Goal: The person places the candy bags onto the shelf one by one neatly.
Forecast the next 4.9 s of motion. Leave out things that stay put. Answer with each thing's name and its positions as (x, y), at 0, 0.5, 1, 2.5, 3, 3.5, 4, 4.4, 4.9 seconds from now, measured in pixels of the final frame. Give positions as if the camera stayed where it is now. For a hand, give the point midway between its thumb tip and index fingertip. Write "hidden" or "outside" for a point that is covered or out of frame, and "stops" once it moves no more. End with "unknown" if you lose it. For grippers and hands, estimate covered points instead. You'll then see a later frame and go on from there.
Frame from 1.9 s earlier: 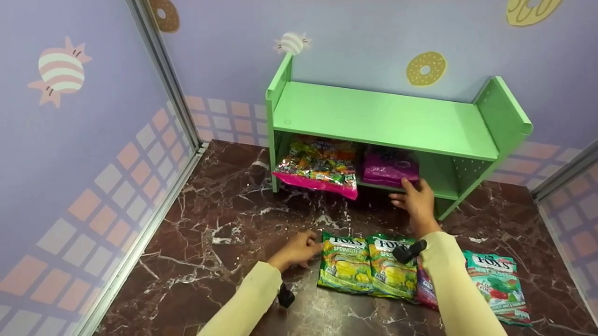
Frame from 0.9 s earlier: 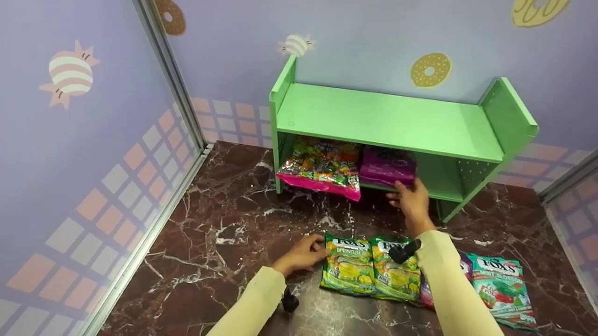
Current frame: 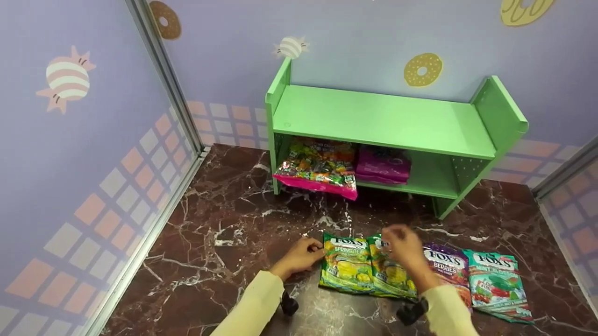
green-yellow Fox's candy bag: (347, 262) (347, 262) (344, 262) (344, 245) (361, 242) (379, 238) (397, 233) (412, 229) (425, 225)
left hand: (322, 247) (325, 251) (327, 254) (327, 236) (342, 234) (355, 234) (368, 237) (378, 228) (392, 220)
right hand: (383, 225) (367, 249) (364, 254) (361, 250) (376, 249) (390, 245) (409, 241) (424, 236) (440, 234)

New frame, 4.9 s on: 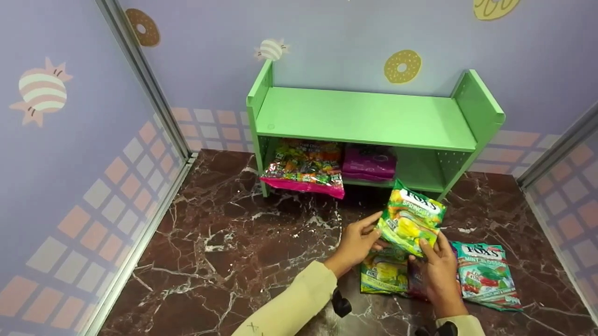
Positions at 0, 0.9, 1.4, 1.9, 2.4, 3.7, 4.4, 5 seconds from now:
green-yellow Fox's candy bag: (411, 219) (417, 204) (417, 195) (417, 186) (420, 181) (419, 170) stops
left hand: (379, 217) (384, 205) (388, 206) (399, 208) (388, 214) (361, 245) (365, 256) (365, 257)
right hand: (427, 228) (434, 206) (434, 195) (434, 194) (433, 192) (427, 183) (425, 181) (411, 185)

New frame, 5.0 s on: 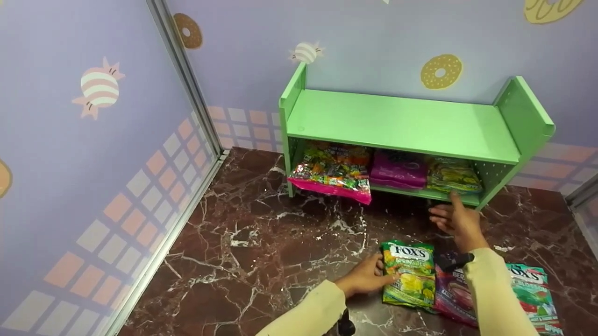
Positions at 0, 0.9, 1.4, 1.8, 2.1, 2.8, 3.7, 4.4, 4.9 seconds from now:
green-yellow Fox's candy bag: (408, 274) (408, 274) (408, 275) (408, 274) (402, 273) (378, 268) (346, 263) (333, 259) (328, 259)
purple Fox's Berries candy bag: (454, 292) (454, 292) (462, 289) (462, 289) (456, 288) (428, 283) (392, 277) (374, 274) (371, 275)
teal Fox's Mint Blossom candy bag: (533, 297) (533, 297) (524, 296) (518, 295) (511, 294) (481, 290) (444, 283) (426, 279) (423, 279)
left hand: (389, 266) (386, 266) (387, 264) (387, 264) (384, 265) (361, 255) (331, 249) (318, 247) (310, 242)
right hand: (443, 195) (459, 246) unknown

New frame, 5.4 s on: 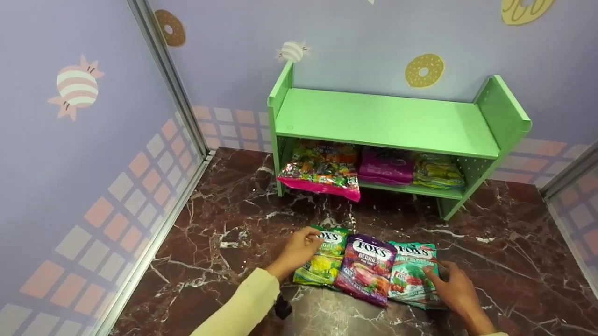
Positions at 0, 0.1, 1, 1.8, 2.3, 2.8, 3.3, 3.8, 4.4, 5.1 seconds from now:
teal Fox's Mint Blossom candy bag: (413, 273) (413, 274) (418, 276) (428, 275) (421, 266) (407, 258) (395, 247) (382, 229) (380, 200) (383, 159)
left hand: (319, 233) (327, 236) (370, 259) (380, 264) (387, 260) (387, 253) (369, 241) (356, 226) (355, 199) (363, 156)
right hand: (429, 260) (431, 261) (429, 266) (441, 264) (435, 255) (419, 245) (408, 240) (399, 237) (396, 210) (401, 168)

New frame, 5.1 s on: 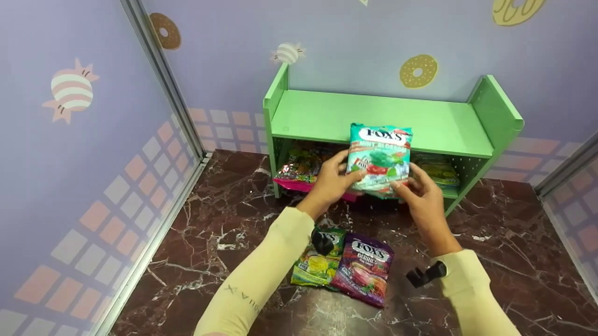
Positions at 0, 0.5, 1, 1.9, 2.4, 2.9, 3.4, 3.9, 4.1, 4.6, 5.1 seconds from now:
teal Fox's Mint Blossom candy bag: (378, 160) (378, 144) (375, 133) (372, 122) (373, 122) (364, 120) (338, 118) (314, 117) (307, 116) (302, 116) (302, 116)
left hand: (359, 156) (354, 137) (352, 135) (350, 125) (370, 132) (367, 142) (341, 138) (316, 136) (309, 135) (305, 134) (320, 142)
right hand: (397, 168) (391, 152) (391, 139) (388, 127) (386, 126) (371, 132) (343, 127) (321, 126) (314, 127) (309, 126) (330, 136)

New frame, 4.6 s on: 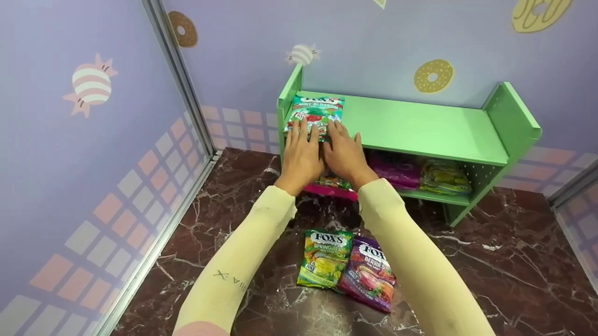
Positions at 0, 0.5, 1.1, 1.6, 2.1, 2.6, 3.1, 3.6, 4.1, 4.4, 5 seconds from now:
left hand: (317, 135) (333, 143) (340, 175) (344, 203) (347, 220) (346, 233) (346, 250) (348, 258) (354, 269) (356, 276) (358, 273)
right hand: (322, 127) (343, 138) (368, 170) (386, 198) (397, 226) (397, 248) (394, 266) (390, 269) (385, 275) (380, 278) (375, 276)

